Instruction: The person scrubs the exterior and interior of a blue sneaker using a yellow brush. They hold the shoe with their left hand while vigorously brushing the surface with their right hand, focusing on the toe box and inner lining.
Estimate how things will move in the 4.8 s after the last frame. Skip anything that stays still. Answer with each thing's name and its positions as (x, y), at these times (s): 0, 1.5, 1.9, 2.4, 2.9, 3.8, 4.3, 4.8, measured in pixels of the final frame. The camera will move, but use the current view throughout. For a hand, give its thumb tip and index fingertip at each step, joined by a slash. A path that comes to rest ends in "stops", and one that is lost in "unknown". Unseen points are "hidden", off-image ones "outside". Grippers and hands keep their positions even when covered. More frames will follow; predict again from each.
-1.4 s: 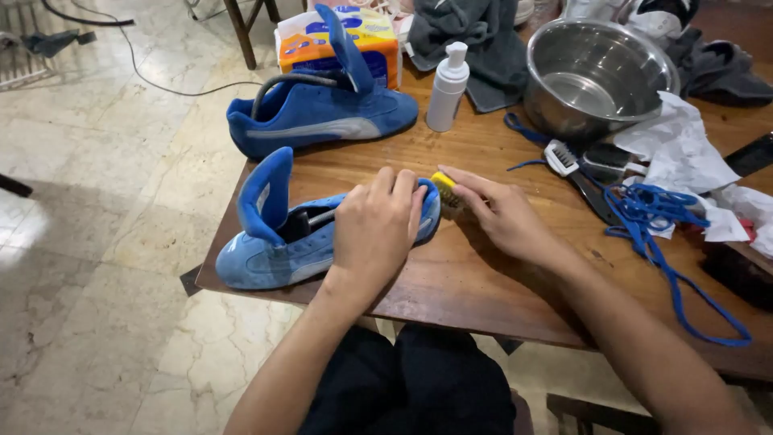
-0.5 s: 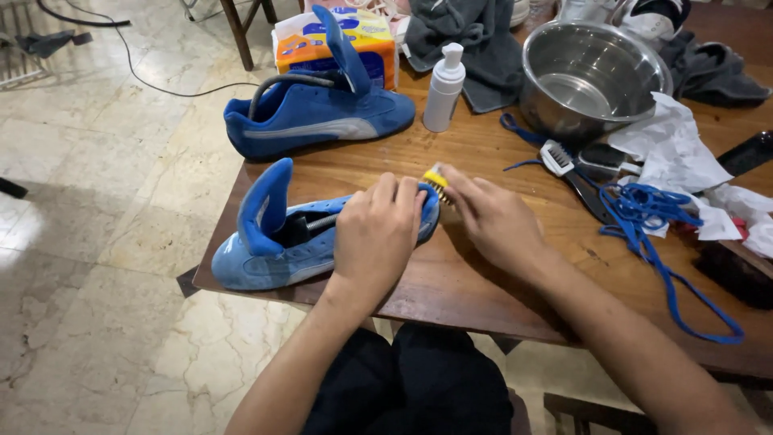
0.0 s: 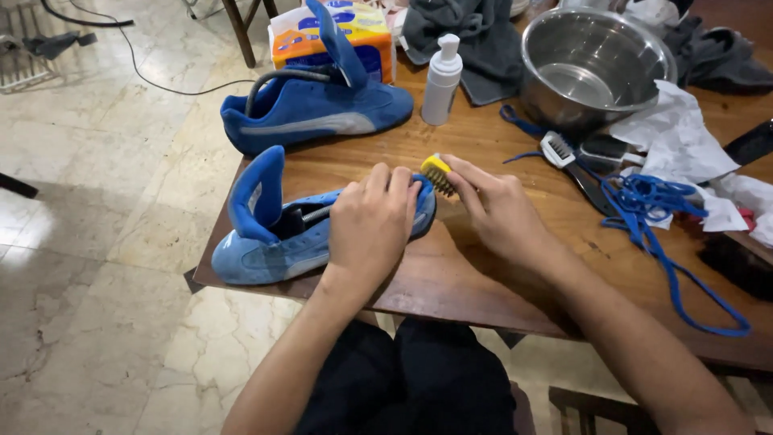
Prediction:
left hand: (418, 182)/(400, 181) (432, 204)/(413, 208) (429, 204)/(412, 209) (428, 197)/(409, 205) (425, 195)/(406, 201) stops

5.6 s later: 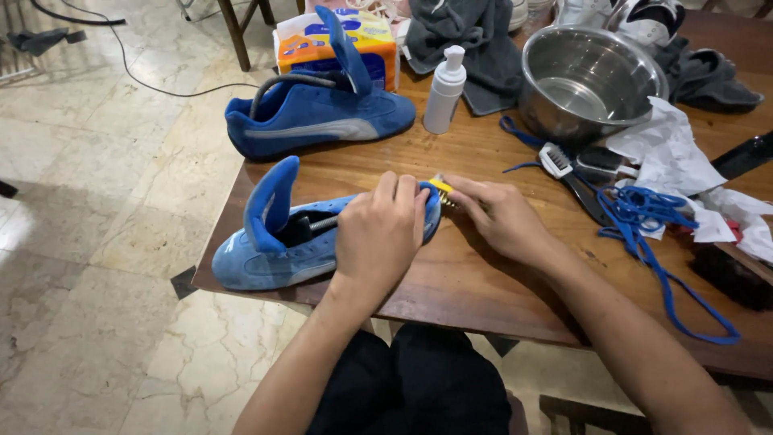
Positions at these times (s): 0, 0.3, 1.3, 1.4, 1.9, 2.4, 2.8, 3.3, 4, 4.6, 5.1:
right hand: (450, 195)/(435, 177) (452, 192)/(438, 172) (449, 186)/(435, 166) (452, 194)/(438, 176) (459, 186)/(447, 163) (451, 188)/(437, 167) (463, 182)/(451, 160) (452, 190)/(438, 169) (455, 187)/(441, 166) (463, 179)/(449, 153) (454, 187)/(436, 167)

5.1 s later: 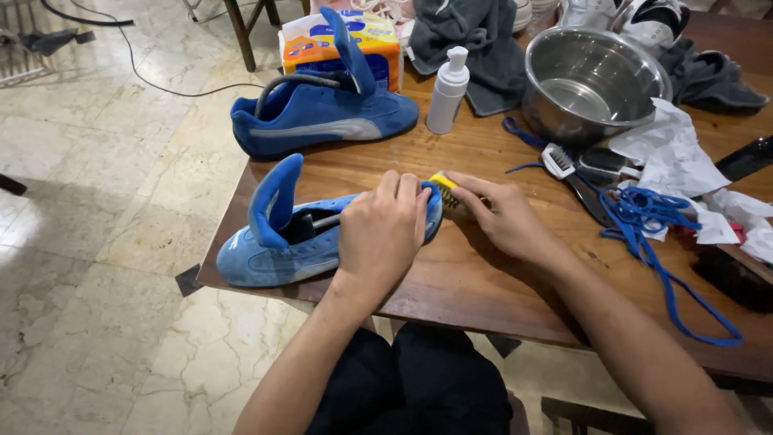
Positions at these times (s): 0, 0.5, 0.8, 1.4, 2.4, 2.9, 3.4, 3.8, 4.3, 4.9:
right hand: (455, 186)/(438, 166) (466, 178)/(454, 156) (462, 178)/(449, 158) (454, 190)/(442, 171) (449, 189)/(433, 162) (462, 188)/(447, 156) (457, 190)/(441, 167) (461, 188)/(444, 163) (452, 185)/(434, 162) (450, 185)/(435, 159)

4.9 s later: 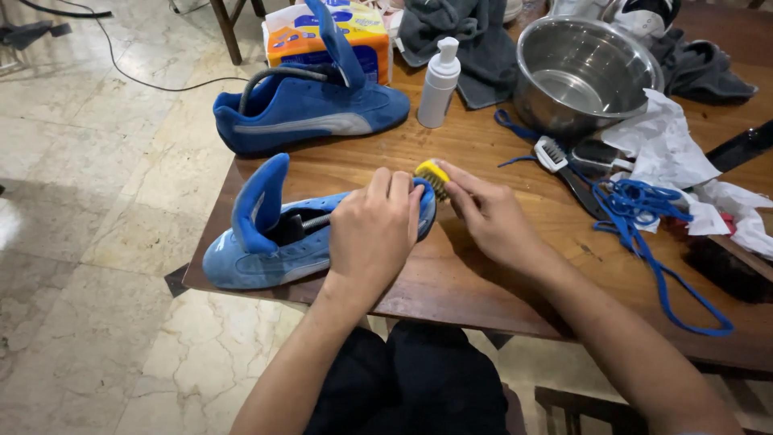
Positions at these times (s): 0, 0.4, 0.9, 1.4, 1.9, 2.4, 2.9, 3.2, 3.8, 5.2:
right hand: (442, 181)/(426, 155) (442, 184)/(426, 162) (452, 184)/(439, 152) (442, 181)/(429, 148) (448, 184)/(435, 154) (448, 184)/(437, 155) (446, 195)/(431, 152) (445, 193)/(426, 159) (452, 199)/(433, 168) (449, 190)/(430, 156)

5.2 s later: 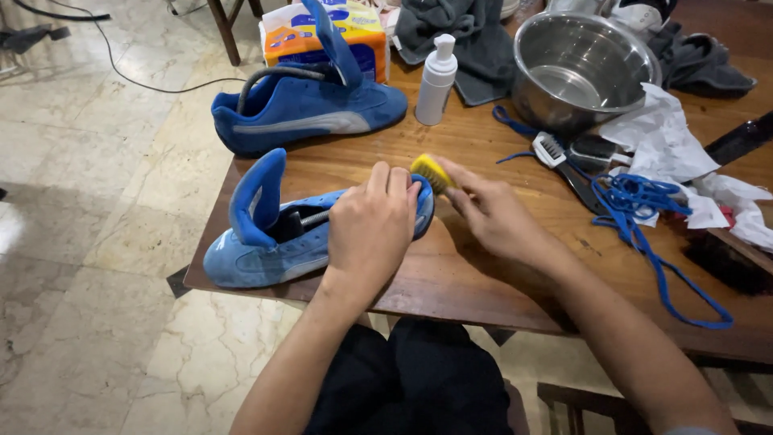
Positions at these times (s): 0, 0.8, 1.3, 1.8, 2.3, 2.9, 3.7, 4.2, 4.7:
right hand: (448, 186)/(428, 152) (454, 180)/(436, 141) (453, 195)/(434, 164) (444, 194)/(429, 148) (447, 190)/(431, 155) (445, 188)/(427, 155) (445, 194)/(425, 164) (444, 187)/(428, 146) (455, 180)/(443, 146)

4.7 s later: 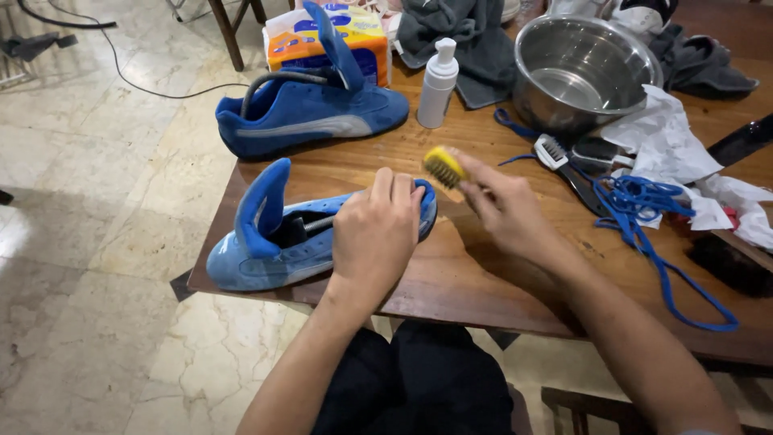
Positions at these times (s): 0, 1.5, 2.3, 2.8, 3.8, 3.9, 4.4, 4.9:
yellow scrub brush: (448, 169) (445, 172) (446, 171) (441, 187) (441, 173) (437, 185) (439, 175) (441, 175)
right hand: (456, 182)/(444, 149) (454, 190)/(441, 148) (455, 183)/(442, 146) (449, 200)/(429, 168) (449, 194)/(436, 154) (448, 204)/(432, 170) (448, 193)/(433, 154) (448, 193)/(435, 155)

